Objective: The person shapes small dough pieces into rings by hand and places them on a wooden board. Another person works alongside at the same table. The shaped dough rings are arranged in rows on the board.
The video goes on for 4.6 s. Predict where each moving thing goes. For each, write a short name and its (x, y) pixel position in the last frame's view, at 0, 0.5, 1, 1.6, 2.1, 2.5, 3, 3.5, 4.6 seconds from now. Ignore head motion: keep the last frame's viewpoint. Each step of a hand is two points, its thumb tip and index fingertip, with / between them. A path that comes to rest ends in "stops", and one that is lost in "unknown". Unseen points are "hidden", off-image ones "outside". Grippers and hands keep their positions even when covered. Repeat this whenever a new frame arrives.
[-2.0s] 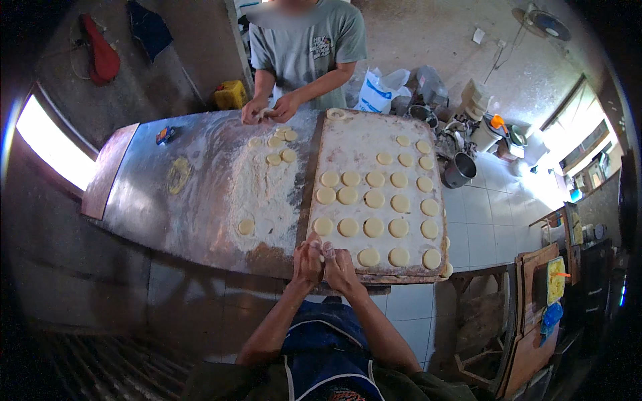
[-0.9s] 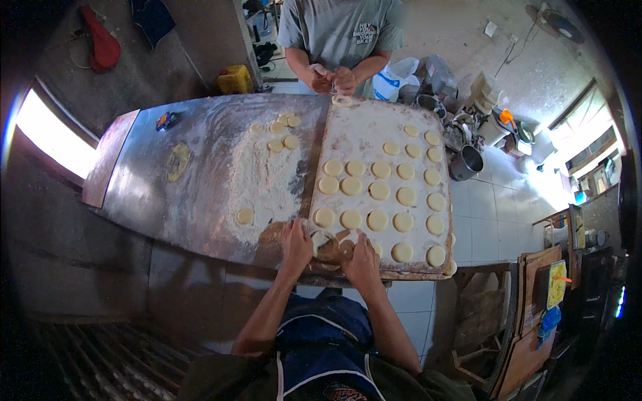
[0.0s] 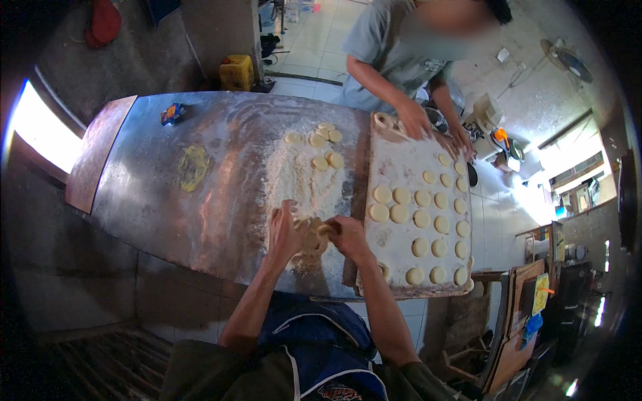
pale dough piece: (295, 225) (290, 241) stops
pale dough piece: (326, 230) (326, 230) (346, 240) (386, 254) (396, 261) (390, 242) (378, 240) stops
pale dough piece: (414, 276) (414, 276) (414, 276) (414, 276) (414, 276) (413, 276) (412, 276) (315, 219) (362, 249)
left hand: (306, 222)/(297, 207) (324, 236)/(325, 227) (340, 247)/(339, 232) (371, 233)/(375, 244) (381, 245)/(380, 250) (364, 229)/(356, 225) (373, 236)/(367, 225) (301, 236)/(297, 230) (348, 240)/(346, 232)
right hand: (332, 232)/(334, 226) (331, 238)/(342, 223) (372, 228)/(356, 234) (399, 238)/(381, 255) (404, 251)/(392, 262) (389, 247)/(390, 239) (408, 278)/(416, 267) (324, 220)/(327, 213) (379, 234)/(362, 242)

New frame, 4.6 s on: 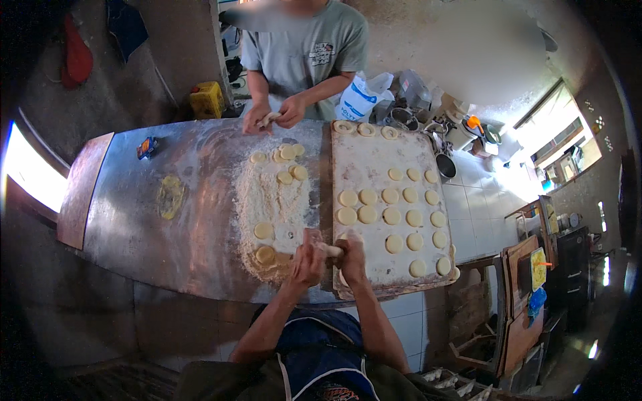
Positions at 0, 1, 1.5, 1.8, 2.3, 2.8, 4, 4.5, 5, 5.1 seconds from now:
pale dough piece: (394, 244) (394, 244) (394, 244) (392, 239) (280, 238) (272, 237) stops
pale dough piece: (331, 251) (382, 274) stops
pale dough piece: (417, 268) (417, 268) (417, 268) (416, 264) (313, 263) (297, 247) (368, 248) (377, 251) (383, 240) (378, 240)
left hand: (317, 244)/(315, 237) (375, 260)/(373, 261) (367, 257)/(364, 244) (388, 242)/(388, 232) (288, 241)/(279, 229) (293, 250)/(293, 244) (353, 237)/(356, 244) (367, 242)/(363, 244) (369, 223)/(361, 223) (370, 226)/(361, 222)
right hand: (347, 234)/(332, 244) (385, 262)/(375, 270) (392, 280)/(401, 264) (412, 269)/(420, 255) (316, 265)/(317, 255) (303, 252)/(311, 241) (384, 232)/(363, 247) (385, 243)/(375, 249) (386, 247)/(394, 234) (397, 248)/(407, 233)

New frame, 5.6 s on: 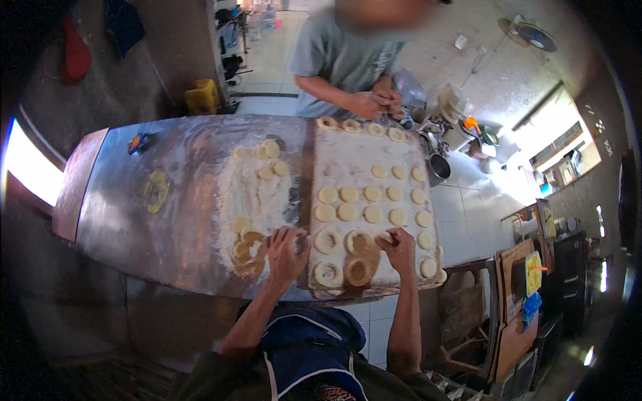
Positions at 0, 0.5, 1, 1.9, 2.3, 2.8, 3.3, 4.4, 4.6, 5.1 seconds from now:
pale dough piece: (384, 239) (273, 227) (282, 238) (357, 250) (381, 261) (384, 275) stops
pale dough piece: (428, 268) (428, 268) (428, 268) (428, 268) (428, 268) (428, 268) (419, 270) (295, 254) (300, 253) (354, 260)
left hand: (309, 240)/(303, 234) (256, 246)/(252, 240) (281, 237)/(284, 232) (346, 236)/(346, 244) (374, 247)/(373, 251) (381, 263)/(380, 252) (305, 257)/(302, 248) (291, 259)/(292, 241) (296, 261)/(294, 244) (341, 242)/(344, 246)
right hand: (375, 242)/(381, 234) (280, 231)/(285, 223) (286, 244)/(295, 226) (365, 232)/(350, 247) (394, 254)/(383, 264) (408, 280)/(421, 269) (410, 271)/(416, 265) (297, 253)/(300, 241) (317, 244)/(309, 248) (372, 241)/(352, 254)

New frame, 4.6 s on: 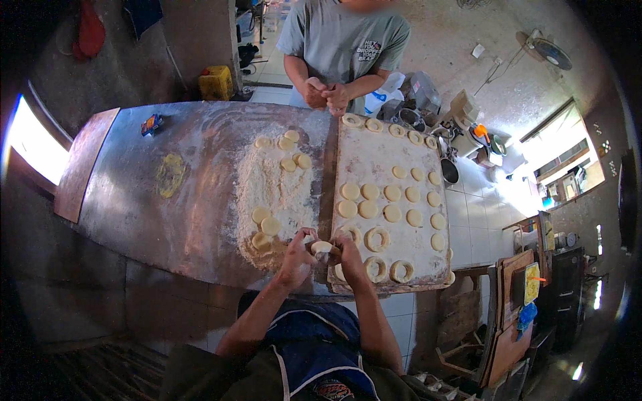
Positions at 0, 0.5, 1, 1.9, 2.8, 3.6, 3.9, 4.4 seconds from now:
pale dough piece: (438, 242) (438, 242) (438, 242) (439, 243) (285, 230) (324, 245) (362, 254) (402, 259)
pale dough piece: (322, 248) (374, 257) (394, 263) (403, 243) stops
left hand: (318, 255)/(317, 238) (362, 239)/(364, 243) (391, 248)/(388, 254) (395, 234)/(389, 227) (266, 246)/(263, 241) (317, 252)/(318, 234) (356, 253)/(350, 240) (393, 246)/(391, 240)
right hand: (339, 240)/(329, 243) (392, 239)/(371, 251) (413, 254)/(391, 264) (427, 247)/(438, 238) (293, 231)/(296, 223) (338, 236)/(328, 240) (373, 234)/(356, 253) (412, 248)/(393, 259)

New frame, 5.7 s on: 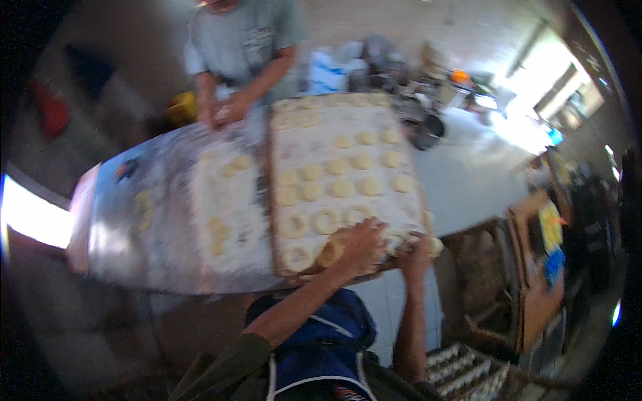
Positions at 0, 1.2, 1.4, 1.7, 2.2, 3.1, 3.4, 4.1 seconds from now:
pale dough piece: (218, 248) (225, 237) (234, 245) (250, 240) (295, 239) (419, 235) stops
left hand: (381, 240)/(378, 226) (224, 238)/(223, 229) (230, 253)/(227, 232) (234, 234)/(237, 229) (274, 220)/(289, 228) (410, 214)/(408, 216) (417, 226)/(412, 217) (225, 241)/(222, 228)
right hand: (403, 246)/(413, 234) (226, 241)/(230, 220) (239, 235)/(236, 227) (257, 230)/(253, 243) (304, 226)/(301, 239) (416, 241)/(423, 235) (435, 252)/(446, 244) (276, 257)/(275, 245)

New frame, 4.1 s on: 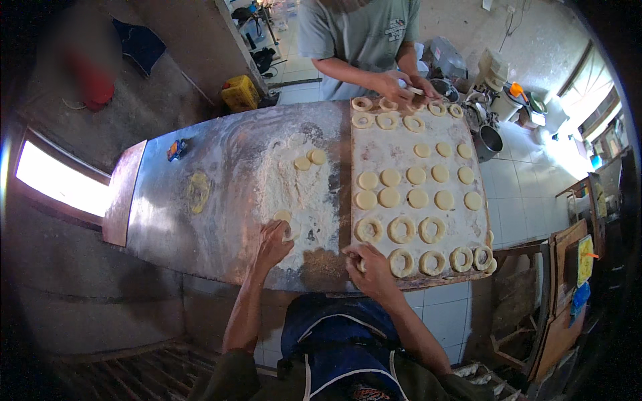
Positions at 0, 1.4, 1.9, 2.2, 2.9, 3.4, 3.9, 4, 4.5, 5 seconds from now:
pale dough piece: (283, 216) (283, 216) (283, 216) (283, 216) (284, 217) (286, 226) (299, 232) (321, 234) (417, 233) (475, 246)
pale dough piece: (285, 231) (355, 234) (439, 237) (461, 230) stops
left hand: (290, 235)/(289, 221) (340, 212)/(349, 222) (440, 229)/(435, 230) (444, 209)/(443, 211) (281, 223)/(280, 207) (282, 230)/(286, 225) (283, 226)/(295, 221) (299, 218)/(311, 218) (418, 223)/(412, 228) (469, 222)/(466, 224)
right hand: (350, 261)/(350, 249) (367, 216)/(352, 235) (453, 232)/(439, 236) (460, 237)/(465, 232) (397, 238)/(400, 224) (287, 232)/(295, 214) (314, 219)/(312, 225) (336, 218)/(324, 229) (429, 225)/(417, 237) (479, 242)/(476, 241)

